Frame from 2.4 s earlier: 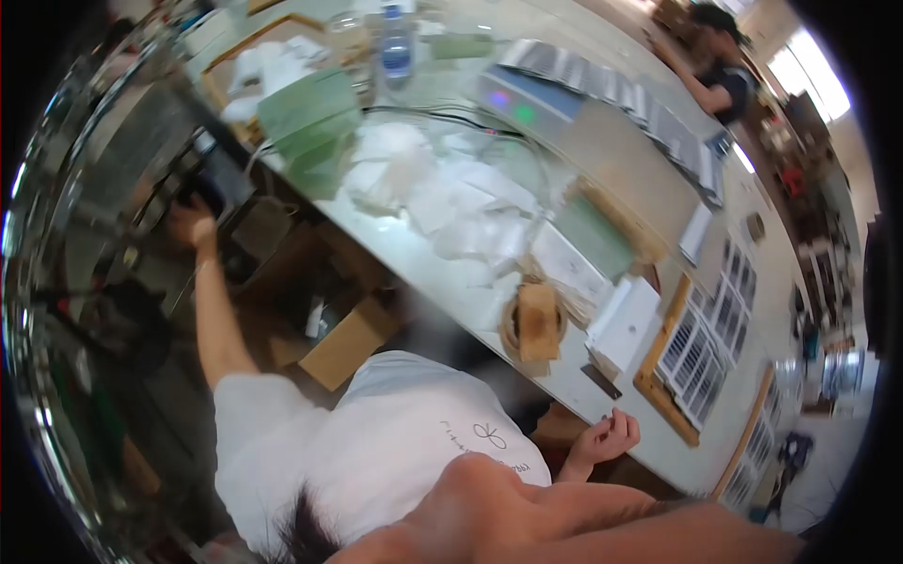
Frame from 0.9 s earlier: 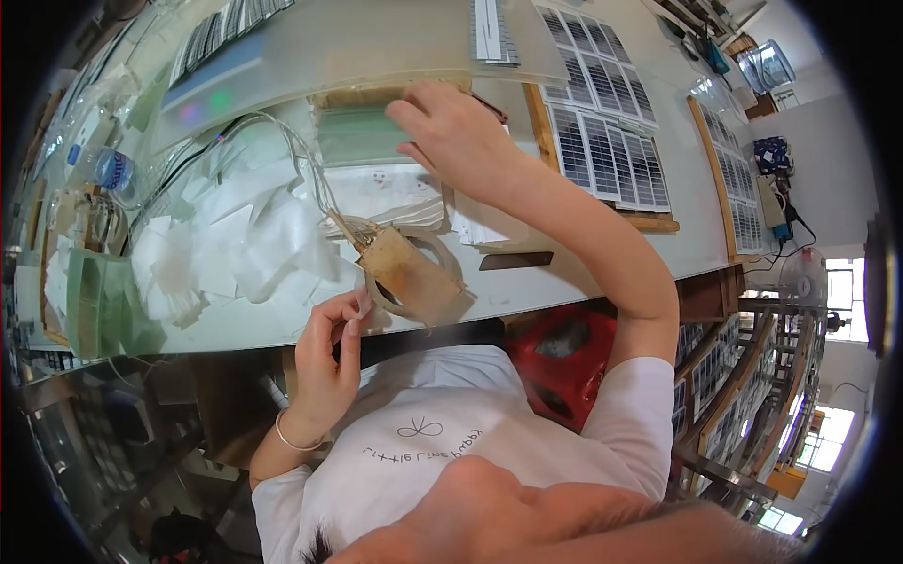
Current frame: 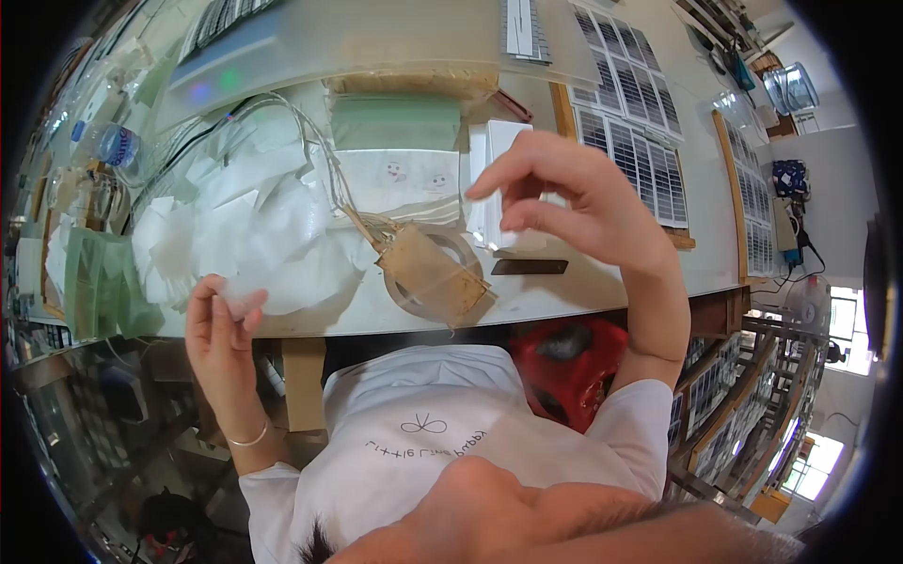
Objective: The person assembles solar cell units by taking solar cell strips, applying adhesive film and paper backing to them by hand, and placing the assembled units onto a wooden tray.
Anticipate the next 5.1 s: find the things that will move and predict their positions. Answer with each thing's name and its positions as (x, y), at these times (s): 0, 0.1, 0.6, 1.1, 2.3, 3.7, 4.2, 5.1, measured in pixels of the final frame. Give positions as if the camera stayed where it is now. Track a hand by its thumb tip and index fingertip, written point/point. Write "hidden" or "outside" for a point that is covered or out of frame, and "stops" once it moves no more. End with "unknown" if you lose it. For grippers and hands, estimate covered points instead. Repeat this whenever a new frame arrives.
solar cell strip: (523, 28) (523, 28) (523, 28) (523, 28) (523, 28) (523, 28) (530, 14) (431, 270)
translucent adhesive film strip: (257, 275) (248, 261) (253, 198) (199, 177) (441, 313) (438, 272) (439, 277) hidden
clear plastic cover sheet: (459, 261) (438, 289) (442, 284) (430, 275) hidden hidden hidden hidden
left hand: (215, 299)/(217, 279) (200, 289)/(201, 266) (182, 183)/(191, 167) (138, 170)/(151, 138) (360, 321)/(369, 314) (417, 346)/(423, 339) (391, 345)/(406, 344) (422, 338)/(440, 339)
right hand: (505, 214)/(469, 194) (493, 238)/(460, 232) (444, 255)/(437, 221) (431, 248)/(420, 225) (436, 272)/(426, 257) (540, 46)/(552, 11) outside (430, 234)/(429, 197)

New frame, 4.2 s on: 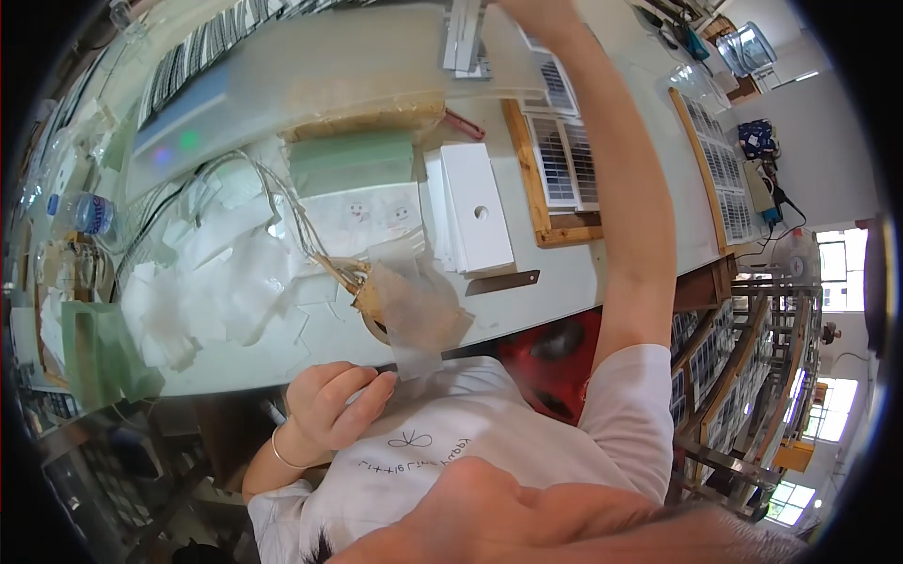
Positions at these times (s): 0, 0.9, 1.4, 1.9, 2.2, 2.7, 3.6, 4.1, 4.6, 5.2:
solar cell strip: (464, 34) (404, 303) (402, 301) (399, 300) (399, 300) (399, 302) (396, 300) (399, 305) hidden hidden
white backing paper with hole: (477, 206) (477, 206) (477, 206) (477, 206) (477, 206) (477, 206) (468, 207) (492, 227) (400, 308) (399, 304)
left hand: (377, 379)/(389, 378) (406, 367)/(422, 367) (405, 366)/(419, 363) (404, 368)/(420, 365) (408, 367)/(421, 365) (407, 366)/(421, 365) (407, 364)/(421, 363) (391, 377)/(405, 383) (404, 381)/(414, 375) (404, 376)/(415, 371)
right hand: outside (395, 272)/(388, 238) (400, 265)/(397, 240) (396, 266)/(394, 241) (395, 266)/(397, 242) (396, 267)/(397, 245) (480, 169)/(479, 143) (530, 191)/(519, 159) (402, 271)/(386, 258) (400, 272)/(388, 268)

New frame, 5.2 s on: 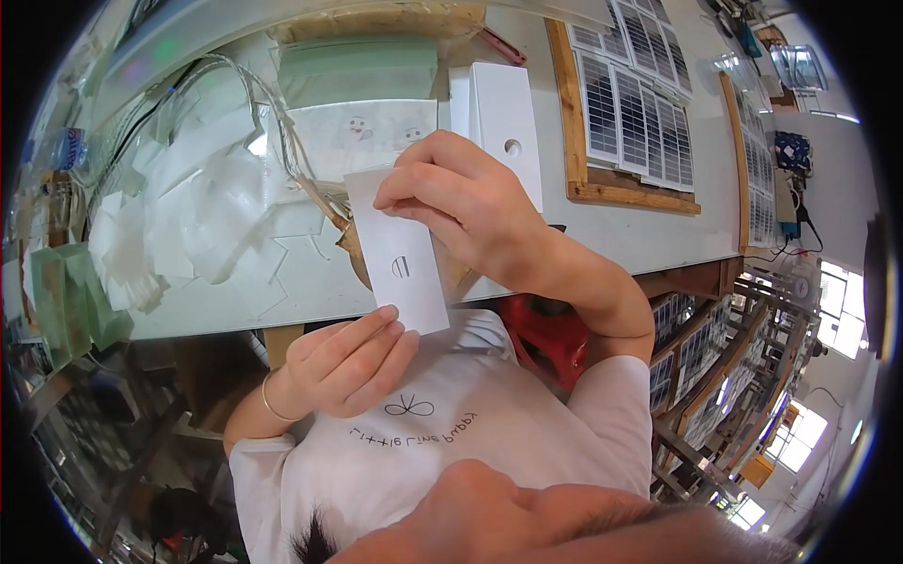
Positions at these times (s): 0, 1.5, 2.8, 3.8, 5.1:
solar cell strip: hidden (341, 224) (334, 242) (407, 271) (437, 311)
left hand: (395, 339)/(410, 337) (268, 272)/(258, 238) (270, 294)/(256, 257) (329, 299)/(329, 268) (345, 330)/(357, 312)
right hand: (404, 210)/(388, 204) (416, 200)/(423, 151) (411, 220)/(417, 175) (482, 260)/(477, 244) (505, 324)/(490, 279)

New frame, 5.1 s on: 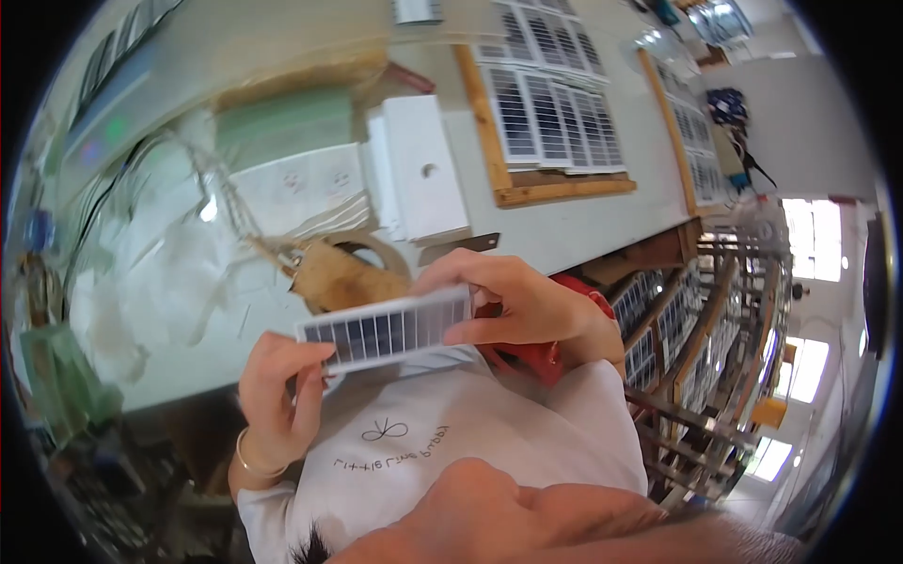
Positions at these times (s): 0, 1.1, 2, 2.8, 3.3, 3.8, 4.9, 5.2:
solar cell strip: (387, 333) (599, 127) hidden hidden hidden hidden hidden hidden
translucent adhesive film strip: hidden hidden (181, 282) (209, 294) (219, 302) (227, 312) (359, 301) (352, 286)
clear plastic cover sheet: hidden hidden (273, 132) (273, 132) (273, 132) (250, 137) (361, 296) hidden
left hand: (311, 365)/(316, 346) (238, 334)/(243, 322) (168, 289)/(158, 266) (204, 324)/(196, 304) (224, 335)/(219, 317) (221, 332)/(216, 318) (366, 358)/(376, 350) (373, 361)/(377, 353)
right hand: (451, 332)/(426, 294) (587, 145)/(599, 119) (688, 535)/(756, 527) (684, 532)/(746, 522) (702, 533)/(762, 511) (278, 150)/(254, 129) (359, 252)/(354, 240) (335, 226)/(338, 211)

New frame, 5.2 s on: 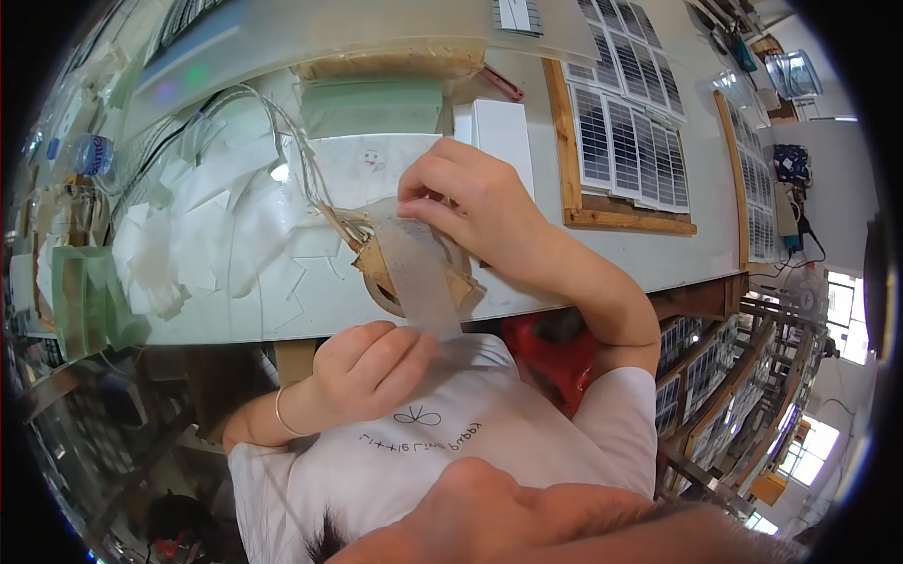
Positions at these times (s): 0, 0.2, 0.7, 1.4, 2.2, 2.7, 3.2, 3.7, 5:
solar cell strip: (516, 14) (516, 14) (516, 14) outside (412, 268) (410, 263) stops
white backing paper with hole: (504, 141) (504, 141) (504, 141) (504, 141) (504, 141) (504, 141) (504, 141) (504, 141) (505, 172)
left hand: (420, 348)/(428, 342) (415, 347)/(417, 341) (420, 346)/(418, 340) (418, 355)/(424, 350) (398, 363)/(419, 365) (403, 361)/(417, 347) (413, 341)/(427, 343) (409, 334)/(424, 334) (409, 336)/(426, 334)
right hand: (413, 211)/(418, 198) (411, 205)/(416, 195) (491, 86)/(500, 57) outside (399, 214)/(393, 194) (398, 205)/(393, 187) (401, 211)/(399, 193) (418, 203)/(418, 182) (502, 136)/(503, 104)

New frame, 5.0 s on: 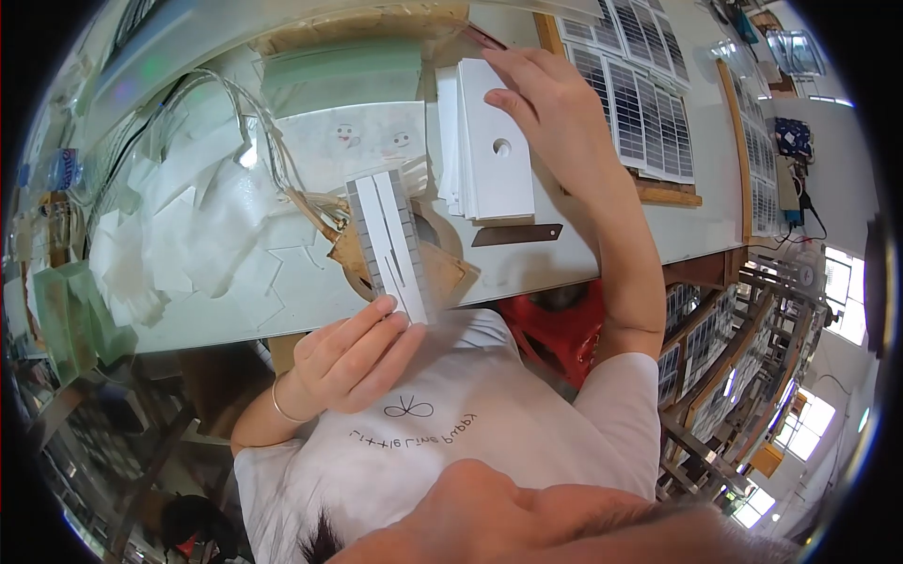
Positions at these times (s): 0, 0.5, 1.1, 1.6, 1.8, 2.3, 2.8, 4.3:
solar cell strip: (388, 248) (389, 246) hidden hidden hidden (353, 260) (334, 223) (333, 241)
white backing paper with hole: (497, 141) (503, 158) (397, 252) (391, 260) (390, 258) hidden hidden hidden
left hand: (396, 330)/(414, 329) (397, 329)/(416, 329) (391, 343)/(406, 351) (390, 341)/(398, 338) (390, 339)/(399, 336) (273, 335)/(263, 306) (253, 268)/(253, 239) (260, 293)/(262, 280)
right hand: (493, 101)/(492, 65) (523, 132)/(502, 101) (405, 198)/(381, 158) (388, 219)/(371, 211) (393, 207)/(378, 204) (430, 203)/(409, 180) (412, 201)/(426, 143) (412, 211)/(430, 185)

